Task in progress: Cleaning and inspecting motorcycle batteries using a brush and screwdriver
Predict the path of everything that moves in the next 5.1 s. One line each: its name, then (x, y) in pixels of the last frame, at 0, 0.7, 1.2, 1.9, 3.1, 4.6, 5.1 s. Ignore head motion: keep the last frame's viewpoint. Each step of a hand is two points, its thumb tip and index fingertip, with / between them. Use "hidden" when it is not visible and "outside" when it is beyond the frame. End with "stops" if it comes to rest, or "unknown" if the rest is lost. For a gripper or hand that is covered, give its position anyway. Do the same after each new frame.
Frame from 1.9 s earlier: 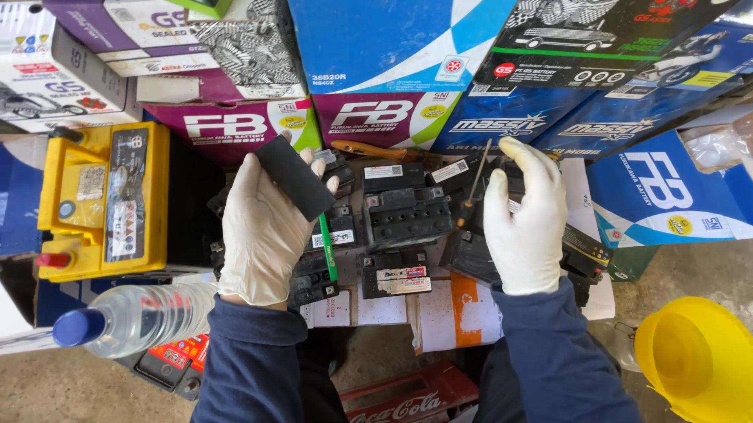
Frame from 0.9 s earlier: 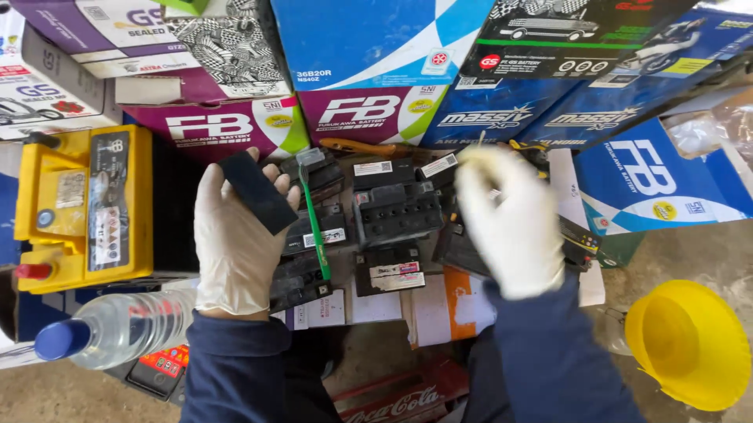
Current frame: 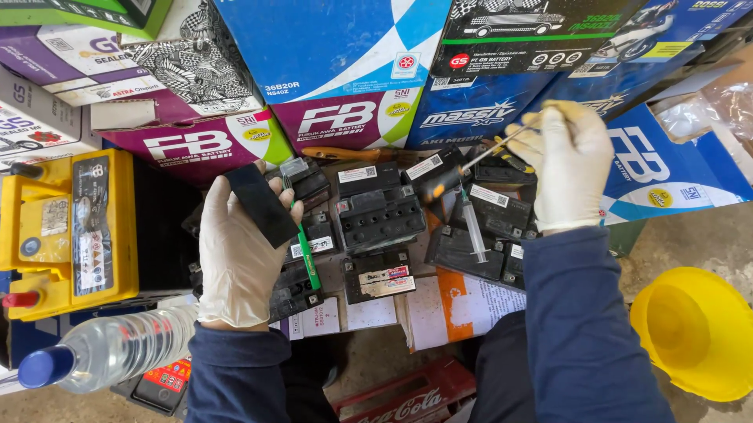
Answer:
flat black battery cover: (261, 206) (277, 200) (283, 199) (276, 199) (233, 196) (315, 225) (336, 233)
green toothbrush: (302, 239) (302, 239) (302, 239) (302, 239) hidden (365, 221) (369, 204)
left hand: (221, 180)/(260, 168) (238, 172)/(273, 164) (246, 169)/(278, 165) (236, 172)/(272, 167) (184, 172)/(228, 157) (248, 187)/(342, 181) (273, 191)/(356, 189)
right hand: (550, 112)/(545, 106) (540, 149)/(533, 146) (536, 181)/(537, 179) (529, 169)/(535, 162) (311, 232)/(309, 198) (397, 241)/(369, 215) (395, 227)/(373, 197)

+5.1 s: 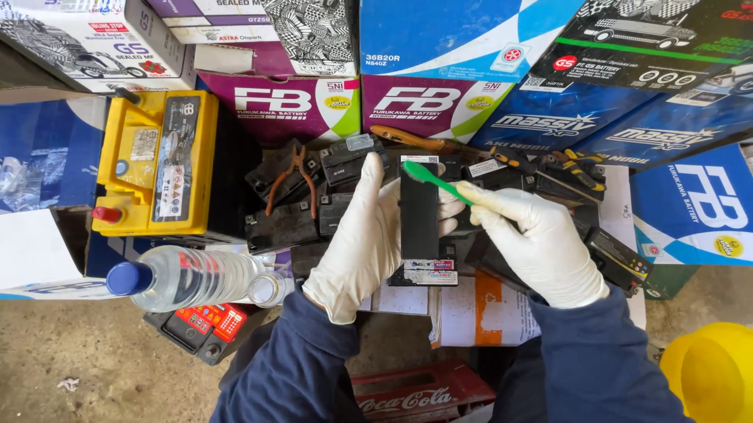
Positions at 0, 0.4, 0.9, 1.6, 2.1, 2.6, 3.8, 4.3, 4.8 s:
flat black battery cover: (419, 211) (419, 211) (417, 207) (420, 213) (404, 206) (404, 205) (423, 218) (426, 184) (419, 200)
green toothbrush: (453, 190) (452, 198) (453, 230) (464, 222) (455, 253) (458, 251) (468, 207) (480, 202) (464, 206)
left hand: (373, 158)/(443, 172) (371, 159)/(445, 170) (361, 158)/(440, 166) (359, 162)/(441, 170) (354, 163)/(424, 163) (378, 170)/(425, 167) (399, 186)/(442, 188) (438, 202)/(406, 147) (435, 209)/(404, 136)
right hand: (476, 217)/(462, 184) (478, 223)/(461, 190) (482, 247)/(459, 219) (493, 242)/(472, 214) (489, 266)/(461, 247) (490, 262)/(462, 242) (497, 229)/(479, 201) (509, 221)/(497, 195) (496, 225)/(472, 203)

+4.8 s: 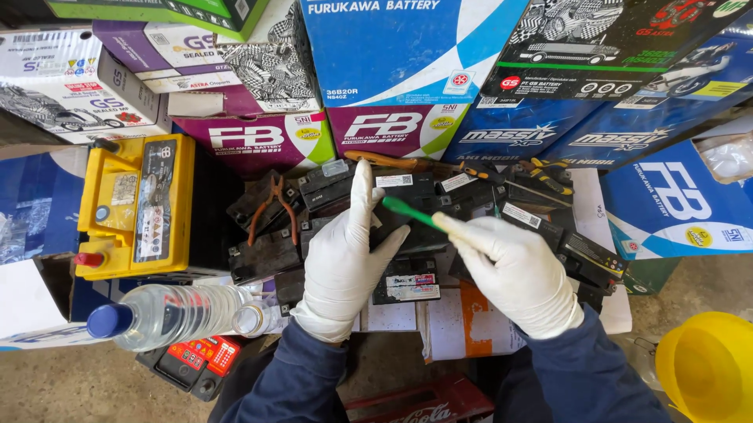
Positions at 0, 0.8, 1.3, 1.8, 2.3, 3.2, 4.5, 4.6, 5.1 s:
flat black battery cover: (386, 220) (388, 216) (398, 215) (417, 242) (404, 236) (339, 229) (363, 224) (363, 224) hidden
green toothbrush: (432, 222) (425, 214) (406, 250) (451, 251) (439, 259) (497, 184) (476, 224) (475, 218) (449, 175)
black motorcycle battery with worn blue label: (419, 228) (419, 228) (419, 228) (419, 228) (419, 228) (419, 228) (431, 221) (434, 218) (429, 207)
left hand: (404, 227)/(364, 162) (399, 230)/(351, 164) (407, 233)/(374, 164) (416, 263)/(417, 199) (404, 259)/(403, 194) (342, 250)/(333, 214) (408, 248)/(396, 184) (410, 243)/(396, 184) (402, 233)/(382, 164)
right hand: (461, 238)/(436, 219) (454, 236)/(431, 217) (432, 259)/(406, 248) (474, 256)/(450, 242) (467, 265)/(438, 251) (508, 208)/(501, 176) (491, 242)/(484, 223) (488, 235)/(481, 212) (449, 192)/(442, 184)

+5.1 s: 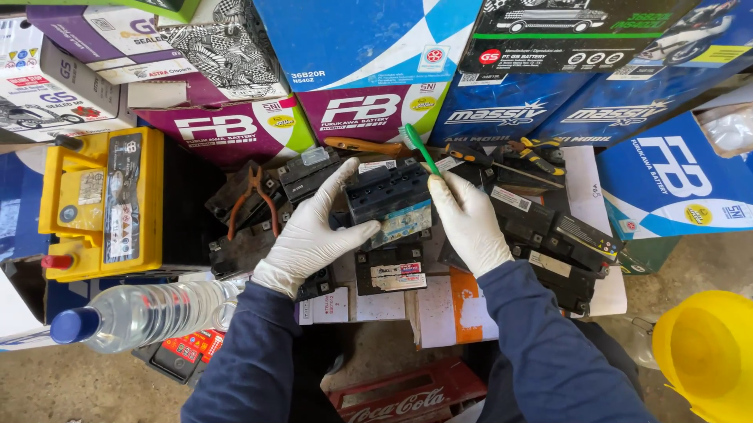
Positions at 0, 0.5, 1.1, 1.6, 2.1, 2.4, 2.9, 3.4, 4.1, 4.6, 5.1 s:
green toothbrush: (429, 162) (431, 156) (387, 226) (420, 202) (412, 206) (418, 205) (411, 226) (435, 200) (441, 205) (439, 204) (375, 217)
black motorcycle battery with worn blue label: (389, 203) (381, 205) (370, 207) (368, 202) (378, 195) (379, 190) (385, 188) (387, 190) stops
left hand: (379, 226)/(357, 153) (388, 236)/(369, 174) (378, 234)/(361, 166) (378, 232)/(356, 165) (379, 232)/(354, 167) (377, 231)/(350, 167) (378, 233)/(349, 166) (376, 231)/(347, 168) (378, 236)/(348, 169) (381, 231)/(349, 167) (383, 240)/(357, 171)
right hand: (430, 180)/(424, 171) (440, 174)/(434, 164) (406, 248)/(394, 224) (433, 230)/(425, 202) (422, 226)/(417, 203) (433, 227)/(425, 206) (427, 247)/(419, 229) (451, 224)/(442, 195) (453, 220)/(446, 198) (455, 224)/(447, 202) (394, 237)/(382, 211)

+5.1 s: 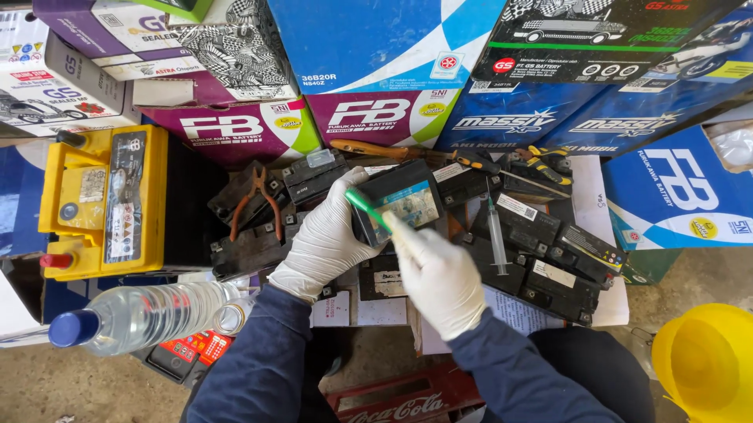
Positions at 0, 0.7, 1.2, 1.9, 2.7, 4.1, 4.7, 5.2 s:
green toothbrush: (381, 221) (405, 222) (398, 241) (404, 230) (444, 202) (441, 213) (422, 237) (417, 254)
black motorcycle battery with worn blue label: (398, 203) (394, 202) (392, 201) (394, 203) (392, 218) (396, 208) (348, 189) (353, 193)
left hand: (388, 244)/(364, 174) (385, 242)/(360, 175) (380, 245)/(359, 174) (381, 243)/(361, 175) (372, 245)/(371, 173) (404, 239)/(374, 167) (310, 160)/(319, 126) (314, 169)/(339, 169)
right hand: (400, 242)/(388, 215) (425, 242)/(413, 217) (421, 249)/(403, 240) (418, 242)/(407, 227) (463, 221)/(451, 198) (452, 228)/(442, 213) (439, 250)/(425, 228) (441, 260)/(425, 247)

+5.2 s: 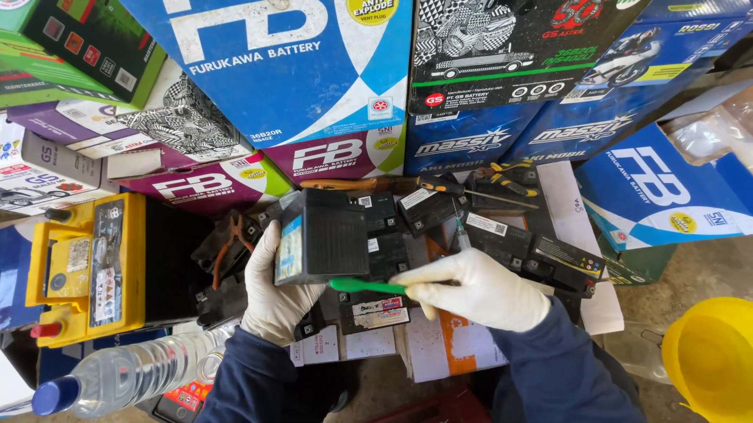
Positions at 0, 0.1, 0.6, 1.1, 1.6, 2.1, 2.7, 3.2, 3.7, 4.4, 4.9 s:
green toothbrush: (386, 288) (388, 280) (391, 265) (373, 295) (406, 228) (412, 228) (388, 269) (430, 226) (456, 199) (439, 191) (412, 207)
black motorcycle battery with worn blue label: (320, 236) (320, 238) (327, 232) (328, 229) (323, 225) (345, 248) (354, 256) (360, 256) (364, 247) (361, 262) (358, 258)
left hand: (278, 219)/(305, 215) (281, 218)/(308, 214) (279, 225)/(322, 217) (288, 226)/(331, 225) (273, 223)/(320, 227) (372, 273)/(275, 197) (385, 277)/(301, 206) (380, 288)/(307, 203) (376, 285)/(329, 214) (355, 294)/(316, 215) (357, 291)/(329, 231)
right hand: (410, 291)/(394, 280) (403, 283)/(388, 276) (400, 274)/(393, 256) (384, 296)/(375, 282) (425, 241)/(416, 221) (427, 247)/(417, 231) (405, 280)/(399, 261) (442, 244)/(441, 224) (459, 220)/(458, 199) (452, 221)/(448, 191) (428, 241)/(421, 206)

